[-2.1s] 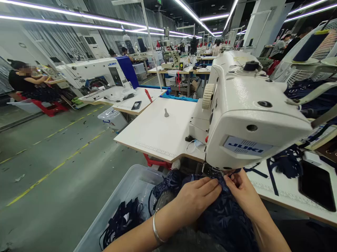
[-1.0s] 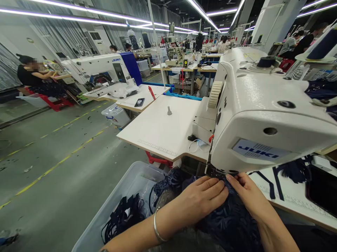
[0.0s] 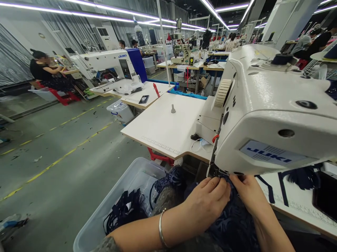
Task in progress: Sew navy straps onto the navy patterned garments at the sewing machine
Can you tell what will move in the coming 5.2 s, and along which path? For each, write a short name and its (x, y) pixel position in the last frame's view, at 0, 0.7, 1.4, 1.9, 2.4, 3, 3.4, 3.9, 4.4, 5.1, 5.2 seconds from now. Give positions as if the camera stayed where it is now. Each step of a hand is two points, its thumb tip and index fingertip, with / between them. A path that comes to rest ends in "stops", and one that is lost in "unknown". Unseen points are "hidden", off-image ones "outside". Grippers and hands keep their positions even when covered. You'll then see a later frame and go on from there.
navy patterned garment: (234, 223) (237, 225) (238, 224) (233, 219) (232, 218) (233, 221) (235, 220) (230, 217) (208, 197) (213, 210) (214, 214)
navy strap: (269, 188) (267, 189) (268, 191) (265, 193) hidden hidden hidden hidden hidden outside outside
left hand: (227, 200)/(232, 185) (228, 200)/(229, 183) (229, 197)/(228, 182) (231, 199)/(226, 180) (230, 201)/(226, 183) (231, 199)/(228, 182) (231, 198)/(228, 181) (228, 199)/(225, 180) (183, 181)/(175, 189) (153, 160)/(152, 155) (155, 160)/(156, 152)
right hand: (227, 172)/(225, 172) (228, 168)/(223, 161) (227, 166)/(224, 162) (224, 161)/(223, 156) (226, 164)/(223, 157) (227, 163)/(226, 152) (227, 162)/(223, 154) (225, 164)/(222, 157) unknown

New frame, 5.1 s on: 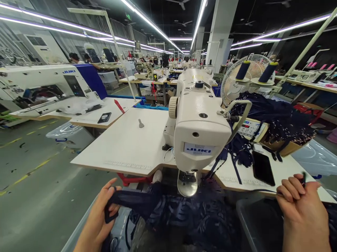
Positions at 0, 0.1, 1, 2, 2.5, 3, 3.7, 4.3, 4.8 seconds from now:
navy patterned garment: (184, 216) (185, 219) (197, 240) (202, 236) (201, 234) (199, 240) (201, 242) (192, 227) (197, 223)
navy strap: (295, 183) (306, 176) (199, 208) (200, 204) (198, 209) (215, 206) (222, 229) (198, 179) (198, 179)
left hand: (117, 188)/(117, 182) (120, 186)/(122, 177) (188, 206)/(188, 206) (198, 224)/(196, 221) (196, 212)/(187, 209) (196, 214)/(196, 218) (195, 226)/(201, 223) (181, 198)/(182, 189) (187, 205)/(195, 195)
right hand: (306, 172)/(299, 178) (301, 174)/(290, 179) (194, 210)/(192, 209) (200, 196)/(196, 197) (210, 205)/(204, 204) (202, 210)/(201, 211) (206, 218)/(202, 221) (193, 189)/(193, 186) (195, 179)/(196, 176)

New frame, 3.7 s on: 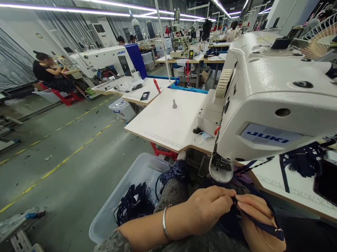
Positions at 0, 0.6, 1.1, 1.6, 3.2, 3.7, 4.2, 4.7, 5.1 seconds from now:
navy patterned garment: (232, 223) (222, 206) (227, 205) (230, 206) (227, 195) (239, 195) (226, 197) (221, 206) (229, 214)
navy strap: (261, 224) (235, 167) (233, 167) hidden hidden hidden hidden hidden hidden
left hand: (227, 207)/(234, 207) (213, 178)/(215, 171) (218, 186)/(228, 181) (225, 184)/(227, 172) (227, 178)/(225, 165) (227, 177)/(228, 167) (187, 176)/(189, 180) (188, 185)/(194, 176) (219, 203)/(213, 202)
right hand: (238, 205)/(235, 207) (227, 175)/(226, 172) (230, 166)/(229, 164) (231, 160)/(229, 162) (235, 158)/(230, 159) unknown

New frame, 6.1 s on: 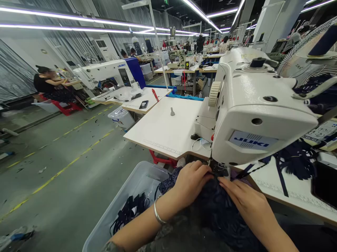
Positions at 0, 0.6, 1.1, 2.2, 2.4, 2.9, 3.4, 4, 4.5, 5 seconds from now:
navy patterned garment: (221, 210) (228, 207) (230, 206) (230, 204) (231, 205) (230, 206) (229, 208) (231, 209) (225, 184) (229, 187)
left hand: (213, 178)/(212, 174) (217, 183)/(224, 177) (216, 181)/(223, 172) (215, 179)/(220, 170) (217, 180)/(222, 172) (219, 191)/(223, 174) (221, 194)/(225, 176) (220, 189)/(224, 174) (220, 189)/(221, 174) (221, 191)/(222, 176)
right hand: (228, 190)/(219, 181) (229, 167)/(229, 168) (228, 167)/(238, 177) (227, 167)/(236, 179) (228, 168)/(237, 178) (229, 169)/(229, 167) (229, 168)/(232, 170) (229, 168)/(233, 174) (231, 169)/(232, 168) (232, 183)/(229, 182)

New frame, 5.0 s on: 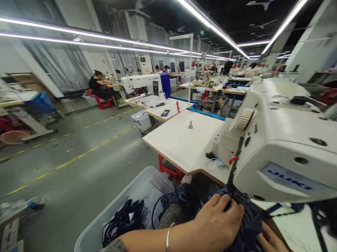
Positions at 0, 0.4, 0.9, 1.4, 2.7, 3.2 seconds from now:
navy patterned garment: (246, 224) (256, 251) outside outside (247, 250) (241, 250)
navy strap: (319, 232) (319, 232) (319, 231) (308, 219) (287, 217) (277, 217)
left hand: (238, 225)/(241, 207) outside/(283, 249) (237, 204)/(234, 208) (251, 223)/(247, 211) (237, 219)/(245, 215) (235, 214)/(242, 214)
right hand: (251, 221)/(246, 218) outside (320, 238)/(323, 245) (311, 238)/(313, 242) (261, 201)/(253, 204) (248, 203)/(249, 209)

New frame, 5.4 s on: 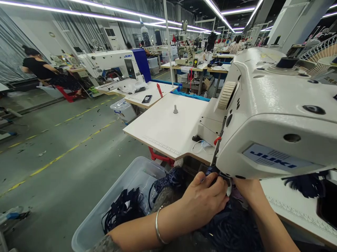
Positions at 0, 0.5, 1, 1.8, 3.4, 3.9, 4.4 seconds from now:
navy patterned garment: (226, 224) (225, 223) (225, 227) (231, 224) (232, 225) (226, 205) (221, 231)
left hand: (228, 197)/(227, 183) (229, 203)/(224, 183) (227, 204)/(225, 183) (230, 202)/(228, 183) (235, 219)/(236, 200) (218, 217)/(211, 222) (232, 224)/(225, 198)
right hand: (224, 164)/(223, 162) (223, 162)/(220, 157) (226, 163)/(220, 156) (231, 168)/(223, 159) (239, 215)/(230, 209) unknown

